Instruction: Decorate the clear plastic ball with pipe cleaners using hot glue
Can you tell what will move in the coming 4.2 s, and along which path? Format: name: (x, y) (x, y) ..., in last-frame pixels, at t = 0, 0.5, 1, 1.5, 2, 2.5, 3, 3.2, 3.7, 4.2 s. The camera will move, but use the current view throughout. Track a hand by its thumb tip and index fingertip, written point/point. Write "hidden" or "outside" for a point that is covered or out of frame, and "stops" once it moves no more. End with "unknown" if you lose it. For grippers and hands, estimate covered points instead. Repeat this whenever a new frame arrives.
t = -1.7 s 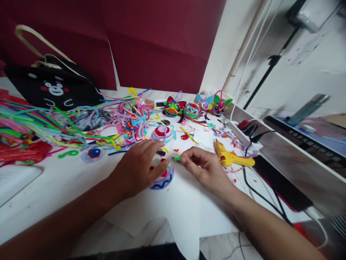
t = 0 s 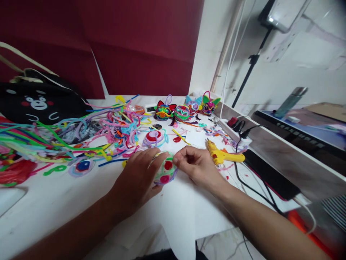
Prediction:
clear ball decorated with pipe cleaners: (165, 169) (165, 169) (164, 167) (163, 167) (162, 165) (159, 162) (158, 162) (158, 161) (158, 166) (156, 173)
left hand: (159, 179)/(168, 157) (160, 177)/(166, 161) (158, 177)/(163, 160) (159, 176)/(162, 159) (159, 173)/(161, 157) (159, 171)/(153, 148) (163, 174)/(154, 144) (168, 180)/(150, 140) (147, 147)/(152, 151) (157, 158)/(159, 161)
right hand: (174, 161)/(175, 162) (174, 163)/(173, 164) (173, 158)/(173, 159) (173, 163)/(170, 163) (177, 156)/(173, 153) (174, 158)/(168, 150) (173, 166)/(169, 148) (175, 163)/(170, 146) (174, 167)/(171, 147) (173, 170)/(170, 151)

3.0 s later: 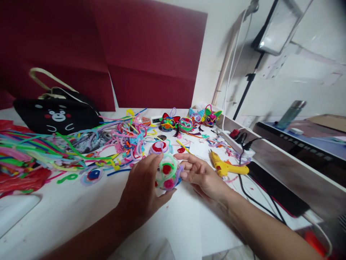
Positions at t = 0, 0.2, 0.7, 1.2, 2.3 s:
clear ball decorated with pipe cleaners: (168, 172) (168, 171) (168, 175) (166, 182) (166, 185)
left hand: (170, 184)/(163, 155) (175, 190)/(160, 151) (156, 158)/(159, 161) (166, 168)/(167, 171) (169, 177)/(168, 166)

